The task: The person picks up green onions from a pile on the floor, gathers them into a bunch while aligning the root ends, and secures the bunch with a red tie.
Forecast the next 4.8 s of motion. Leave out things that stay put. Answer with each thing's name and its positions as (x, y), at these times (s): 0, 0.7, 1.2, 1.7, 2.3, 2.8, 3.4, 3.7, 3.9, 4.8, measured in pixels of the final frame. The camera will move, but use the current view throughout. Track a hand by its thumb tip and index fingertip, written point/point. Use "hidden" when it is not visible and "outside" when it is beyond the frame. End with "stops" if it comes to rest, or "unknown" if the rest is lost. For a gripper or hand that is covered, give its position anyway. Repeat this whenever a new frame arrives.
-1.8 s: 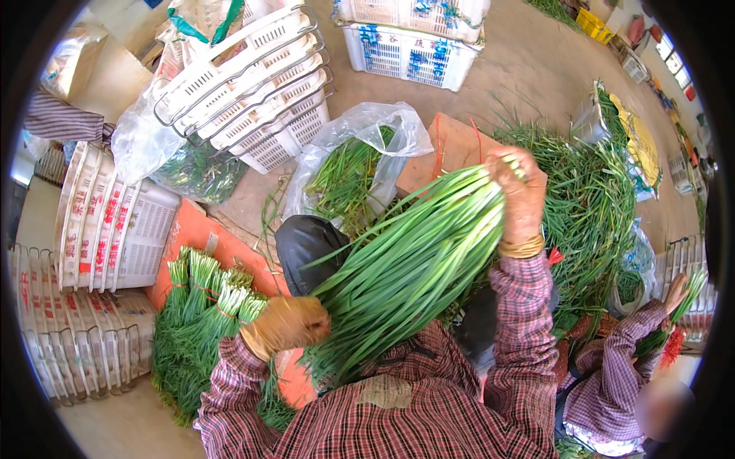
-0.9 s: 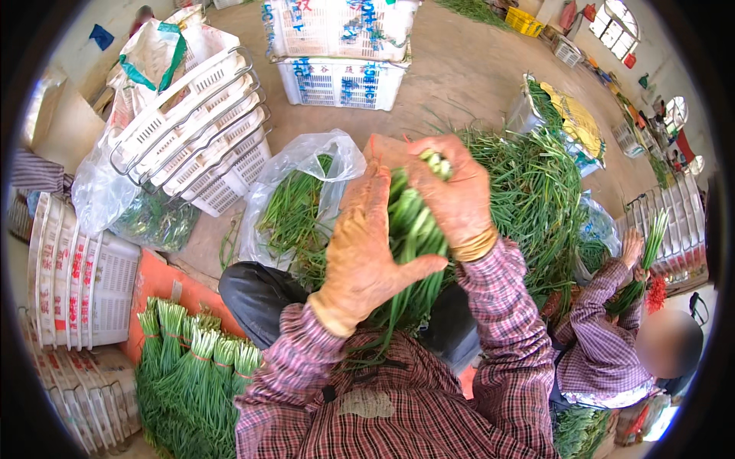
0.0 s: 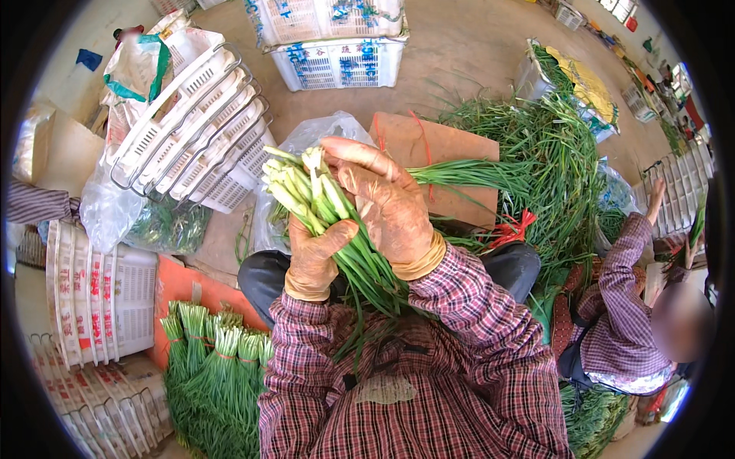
bunch of green onions: (350, 243) (361, 268) (311, 294) (310, 298) (303, 297) (306, 300) (314, 307) (313, 310) (315, 311) (297, 284)
left hand: (353, 221)/(335, 180) (343, 248)/(344, 204) (289, 290)/(286, 253) (278, 287)/(272, 271) (279, 285)/(266, 270) (269, 289)/(273, 270) (264, 286)/(263, 256) (268, 284)/(266, 260) (259, 287)/(257, 269) (212, 285)/(200, 262)
right hand: (351, 176)/(329, 145) (327, 199)/(310, 157) (306, 306)/(300, 256) (312, 300)/(310, 268) (302, 303)/(300, 266) (304, 286)/(302, 257) (307, 286)/(309, 279) (307, 289)/(312, 285) (319, 277)/(311, 257) (385, 295)/(386, 284)

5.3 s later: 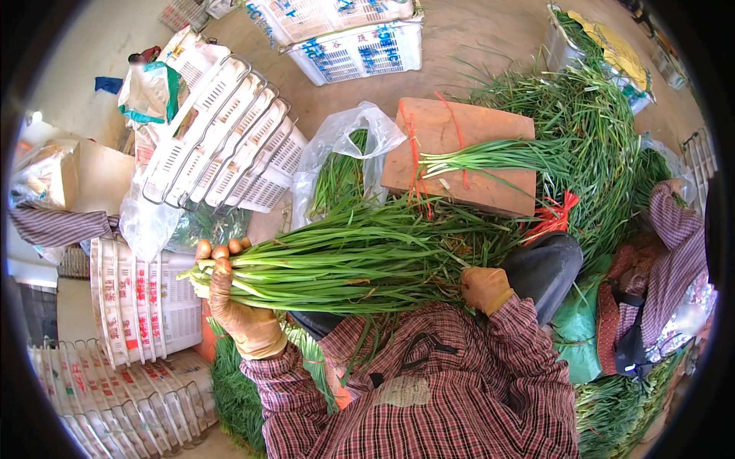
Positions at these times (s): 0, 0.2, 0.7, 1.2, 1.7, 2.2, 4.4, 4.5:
bunch of green onions: (333, 266) (334, 262) (350, 261) (351, 266) (347, 264) (343, 264) (327, 262) (327, 263)
left hand: (220, 266)/(205, 245) (222, 263)/(202, 242) (262, 262)/(238, 237) (271, 266)/(241, 239) (251, 269)/(222, 244) (246, 273)/(219, 246) (210, 279)/(191, 256) (209, 280)/(191, 257)
right hand: (462, 287)/(466, 281) (427, 300)/(423, 285) (373, 290)/(370, 268) (390, 273)/(393, 266) (421, 285)/(424, 273) (380, 290)/(382, 283) (398, 289)/(391, 275) (398, 291)/(391, 277)

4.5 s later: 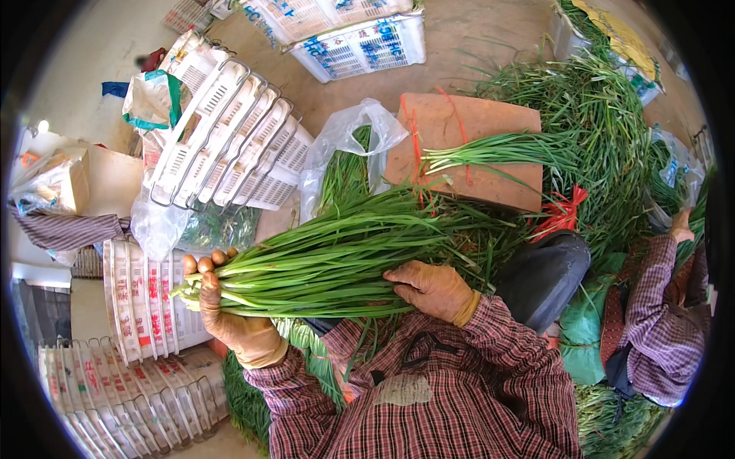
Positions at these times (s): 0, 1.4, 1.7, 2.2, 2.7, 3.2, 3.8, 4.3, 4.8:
bunch of green onions: (322, 264) (316, 268) (315, 267) (320, 266) (321, 267) (318, 265) (315, 265) (313, 264) (282, 270)
left hand: (208, 281)/(191, 259) (199, 288)/(184, 267) (199, 289)/(184, 267) (206, 282)/(193, 261) (208, 280)/(193, 259) (202, 280)/(191, 262) (208, 277)/(194, 259) (208, 279)/(195, 264) (160, 280)/(152, 259)
right hand: (398, 290)/(391, 276) (473, 269)/(473, 266) (425, 274)/(424, 265) (386, 278)/(380, 260) (377, 281)/(380, 272) (441, 258)/(445, 257) (378, 288)/(379, 277) (412, 275)/(413, 268) (439, 268)/(443, 268)

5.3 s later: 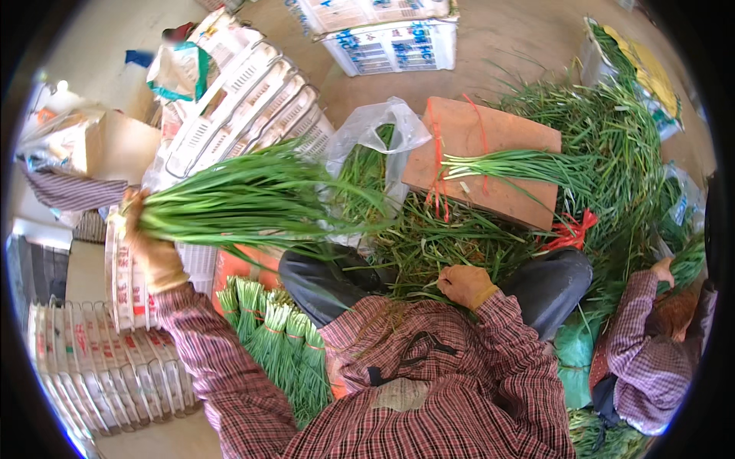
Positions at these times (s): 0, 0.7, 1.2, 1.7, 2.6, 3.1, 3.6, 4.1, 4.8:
bunch of green onions: (241, 204) (248, 210) (255, 215) (140, 249) (337, 274) (339, 272) stops
left hand: (128, 212)/(129, 196) (117, 228)/(118, 208) (116, 233)/(116, 210) (234, 255)/(212, 223) (448, 295)/(444, 289) (458, 307)/(450, 293) (458, 310)/(454, 297) (454, 312)/(455, 301) (453, 320)/(452, 315)
right hand: (444, 283)/(447, 283) (443, 281)/(444, 271) (463, 251)/(461, 237) (442, 254)/(438, 243) (380, 251)/(371, 242) (351, 252)/(342, 227) (355, 243)/(356, 234) (366, 251)/(359, 244) (351, 214)/(360, 211)

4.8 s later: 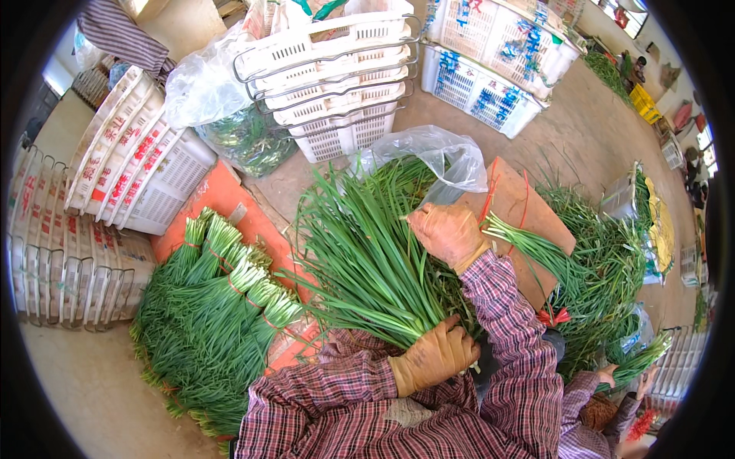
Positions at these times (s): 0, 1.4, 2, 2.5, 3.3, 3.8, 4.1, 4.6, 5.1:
left hand: (462, 353)/(463, 348) (454, 351)/(454, 346) (453, 344)/(448, 340) (455, 350)/(455, 341) (456, 347)/(448, 344) (456, 347)/(447, 347) (456, 345)/(450, 342) (458, 349)/(455, 343) (458, 353)/(458, 348)
right hand: (417, 220)/(426, 222) (531, 209)/(527, 202) (392, 251)/(388, 234) (389, 213)/(398, 212) (516, 192)/(510, 189) (392, 253)/(389, 242) (389, 252)/(386, 236) (390, 232)/(397, 229) (437, 180)/(442, 179)

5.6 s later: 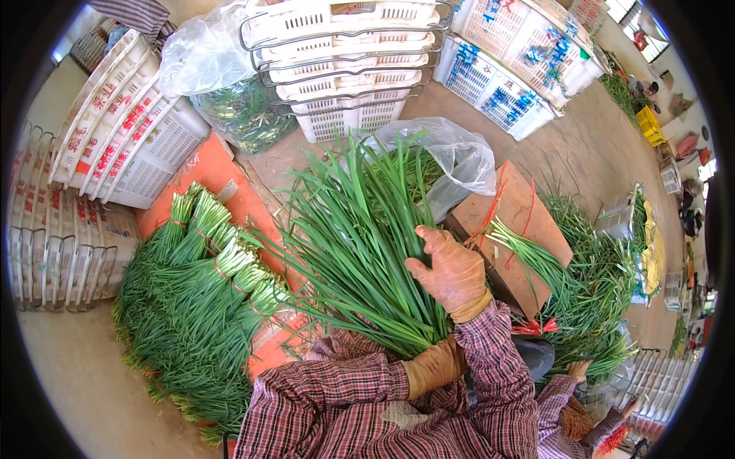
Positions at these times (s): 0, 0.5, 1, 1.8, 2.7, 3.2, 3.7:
left hand: (447, 351)/(442, 350) (447, 358)/(443, 355) (451, 357)/(451, 352) (451, 362)/(446, 360) (452, 361)/(448, 359) (448, 359)/(449, 355) (450, 349)/(461, 342)
right hand: (416, 260)/(427, 231) (430, 258)/(426, 229) (427, 258)/(416, 234) (427, 272)/(430, 267) (546, 203)/(535, 195) (456, 321)/(458, 304) (437, 329)/(446, 325)

